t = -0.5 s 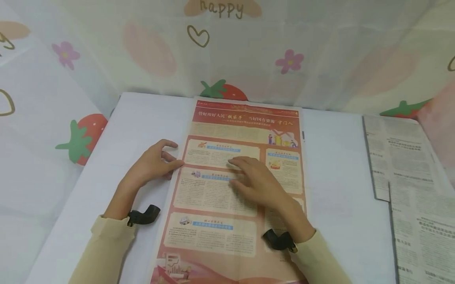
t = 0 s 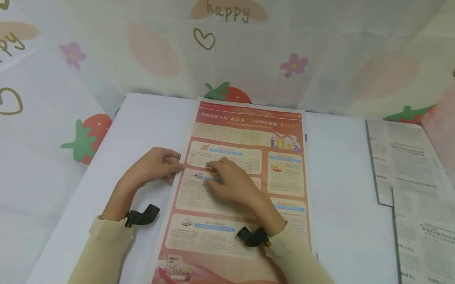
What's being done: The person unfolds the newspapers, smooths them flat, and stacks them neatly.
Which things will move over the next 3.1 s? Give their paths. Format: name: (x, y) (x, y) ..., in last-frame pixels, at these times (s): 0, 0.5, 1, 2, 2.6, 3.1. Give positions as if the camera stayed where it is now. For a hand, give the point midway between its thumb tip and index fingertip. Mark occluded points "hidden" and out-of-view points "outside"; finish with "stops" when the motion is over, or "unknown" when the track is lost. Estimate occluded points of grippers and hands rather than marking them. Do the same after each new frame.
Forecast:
folded Chinese newspaper: (243, 181) (243, 180) (244, 181) (229, 185) (224, 185) (241, 187)
left hand: (184, 161) (186, 162) (195, 169) (189, 168) (167, 169) (167, 169)
right hand: (204, 172) (193, 167) (188, 176) (224, 168) (270, 172) (308, 176)

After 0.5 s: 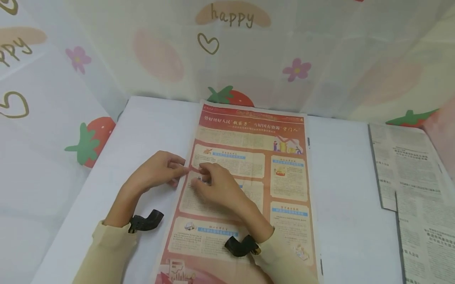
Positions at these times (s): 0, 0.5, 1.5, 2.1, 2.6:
folded Chinese newspaper: (246, 183) (247, 184) (231, 189) (226, 188) (244, 190)
left hand: (189, 166) (198, 172) (192, 171) (170, 172) (170, 172)
right hand: (196, 171) (191, 180) (227, 171) (273, 175) (311, 180)

